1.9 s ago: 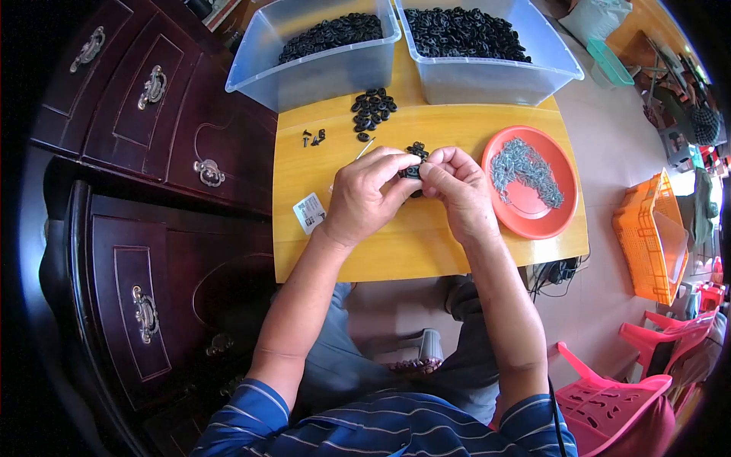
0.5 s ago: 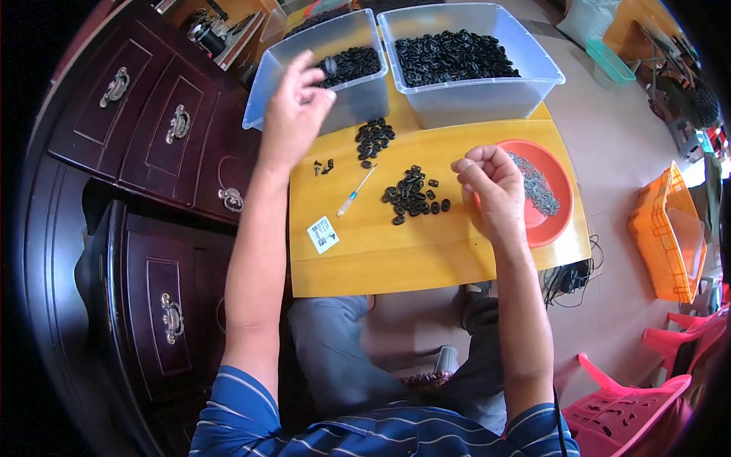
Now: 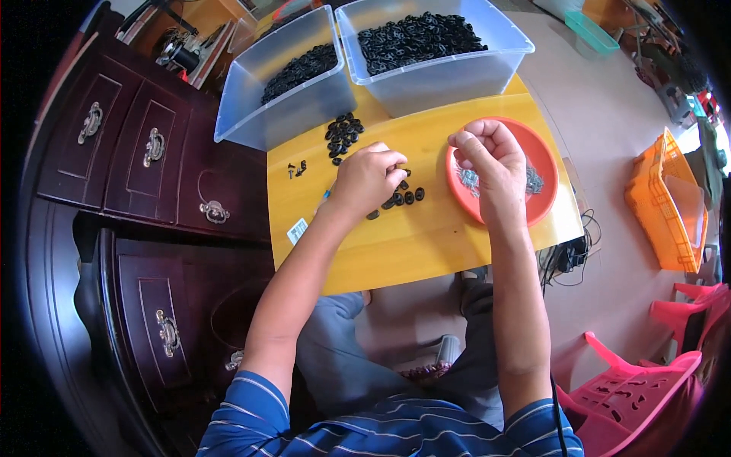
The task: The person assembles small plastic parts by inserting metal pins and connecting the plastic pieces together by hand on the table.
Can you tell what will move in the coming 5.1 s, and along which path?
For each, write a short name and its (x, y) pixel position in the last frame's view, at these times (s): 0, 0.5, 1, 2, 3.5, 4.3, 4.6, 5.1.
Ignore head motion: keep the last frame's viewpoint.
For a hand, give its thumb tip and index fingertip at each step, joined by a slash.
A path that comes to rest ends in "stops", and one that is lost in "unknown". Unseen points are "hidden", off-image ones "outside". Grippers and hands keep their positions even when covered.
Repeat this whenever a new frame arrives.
left hand: (402, 173)/(402, 168) (395, 153)/(393, 154) (392, 167)/(389, 165) (480, 197)/(474, 196) (478, 186)/(480, 180) (356, 183)/(361, 179) (357, 190)/(358, 177) (364, 197)/(363, 179)
right hand: (464, 133)/(468, 131) (433, 149)/(434, 150) (409, 159)/(400, 170) (369, 321)/(356, 322) (375, 309)/(363, 308) (384, 206)/(377, 199) (382, 195)/(377, 188) (378, 197)/(377, 185)

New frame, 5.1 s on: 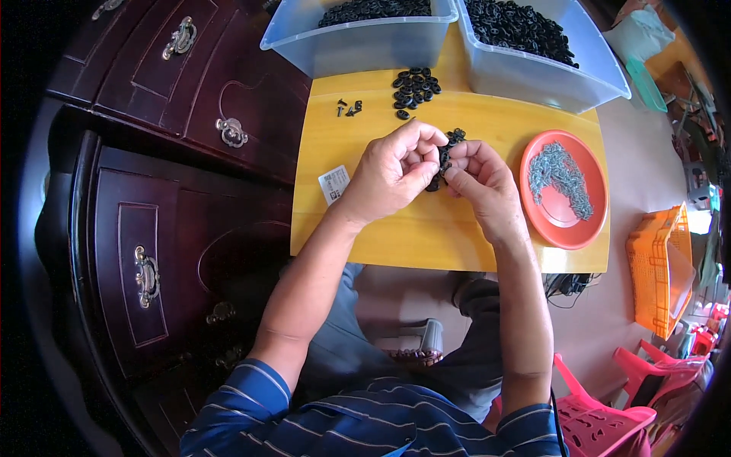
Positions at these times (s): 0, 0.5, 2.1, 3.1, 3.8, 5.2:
small black plastic ring piece: (447, 166) (445, 166) (447, 163) (448, 164) (450, 165) (484, 143)
thin metal pin: (441, 166) (442, 167) (442, 163) (442, 162) (443, 164) (482, 137)
left hand: (435, 166)/(441, 146) (435, 167)/(443, 146) (436, 159)/(439, 143) (436, 160)/(438, 141) (439, 162)/(441, 143) (434, 187)/(426, 179)
right hand: (449, 172)/(450, 157) (447, 172)/(451, 158) (450, 167)/(457, 157) (451, 166)/(457, 158) (452, 169)/(460, 160) (489, 144)/(496, 138)

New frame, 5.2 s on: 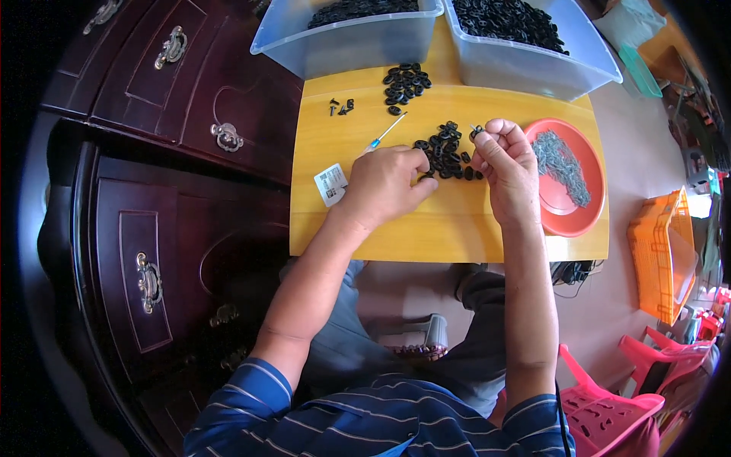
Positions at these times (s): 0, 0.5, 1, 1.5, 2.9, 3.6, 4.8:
small black plastic ring piece: (475, 134) (473, 134) (463, 133) (463, 129) (455, 144) (452, 150) (447, 154)
black oval plastic shell: hidden hidden (415, 143) hidden (423, 139) (433, 146) (437, 153)
left hand: (428, 180)/(420, 173) (427, 170)/(423, 161) (418, 153)/(420, 134) (420, 147)/(422, 139) (426, 151)/(431, 129) (433, 158)/(442, 134) (436, 169)/(447, 145)
right hand: (480, 135)/(488, 128) (478, 136)/(485, 129) (468, 134)/(475, 127) (468, 131)/(474, 123) (458, 148)/(462, 136) (455, 155)/(459, 141) (451, 158)/(455, 145)

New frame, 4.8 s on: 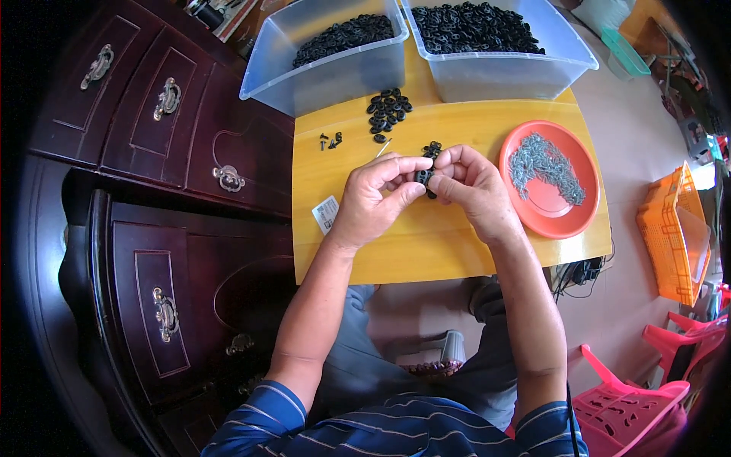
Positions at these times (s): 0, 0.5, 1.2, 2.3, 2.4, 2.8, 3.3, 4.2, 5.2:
left hand: (421, 191)/(429, 166) (421, 190)/(428, 164) (421, 193)/(429, 167) (428, 189)/(427, 154) (426, 186)/(422, 154) (422, 186)/(423, 163) (420, 185)/(421, 165) (420, 186)/(422, 166) (526, 188)/(524, 184)
right hand: (434, 178)/(437, 165) (433, 178)/(437, 166) (431, 178)/(429, 167) (429, 173)/(426, 176) (429, 172)/(425, 174) (433, 170)/(424, 173) (429, 172)/(424, 176) (428, 168)/(421, 175) (403, 291)/(410, 290)

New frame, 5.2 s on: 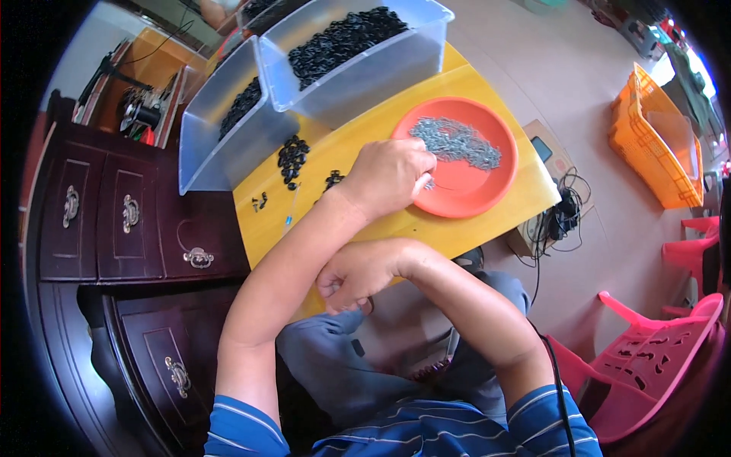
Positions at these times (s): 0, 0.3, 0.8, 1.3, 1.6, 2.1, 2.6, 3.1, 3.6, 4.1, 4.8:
left hand: (424, 177)/(422, 173) (423, 177)/(422, 175) (422, 177)/(419, 171) (429, 178)/(424, 174) (426, 178)/(424, 172) (368, 133)/(369, 137) (305, 210)/(303, 208) (304, 216)/(303, 213) (303, 214)/(303, 216) (305, 213)/(305, 218) (311, 216)/(310, 222)
right hand: (333, 312)/(343, 309) (333, 307)/(344, 300) (339, 302)/(348, 296) (337, 297)/(346, 291) (340, 295)/(347, 288) (340, 272)/(346, 267) (318, 208)/(320, 222) (318, 201)/(318, 206) (318, 209)/(317, 211) (429, 154)/(430, 148) (330, 205)/(336, 208)

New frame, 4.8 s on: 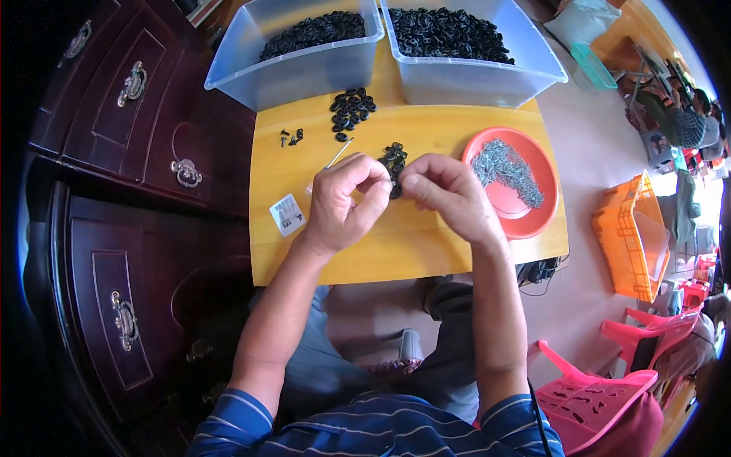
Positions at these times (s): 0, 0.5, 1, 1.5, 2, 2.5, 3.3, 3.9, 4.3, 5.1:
small black plastic ring piece: hidden hidden hidden hidden hidden hidden hidden (405, 156) (389, 162) (382, 170)
thin metal pin: (393, 183) (387, 180) (393, 180) (388, 178) (383, 176) (379, 174) stops
left hand: (382, 181)/(379, 187) (382, 183)/(383, 183) (388, 183)/(384, 183) (390, 185)/(391, 196) (376, 179)/(374, 184) (372, 176)/(370, 181) (366, 175)/(365, 178) stops
right hand: (408, 180)/(406, 184) (396, 177)/(395, 190) (398, 178)/(397, 183) (421, 167)/(421, 174) (506, 188)/(508, 185) (484, 162)/(485, 158) (416, 178)/(422, 171) (404, 157)/(402, 152) (400, 156)/(393, 160) (391, 170)/(385, 163)

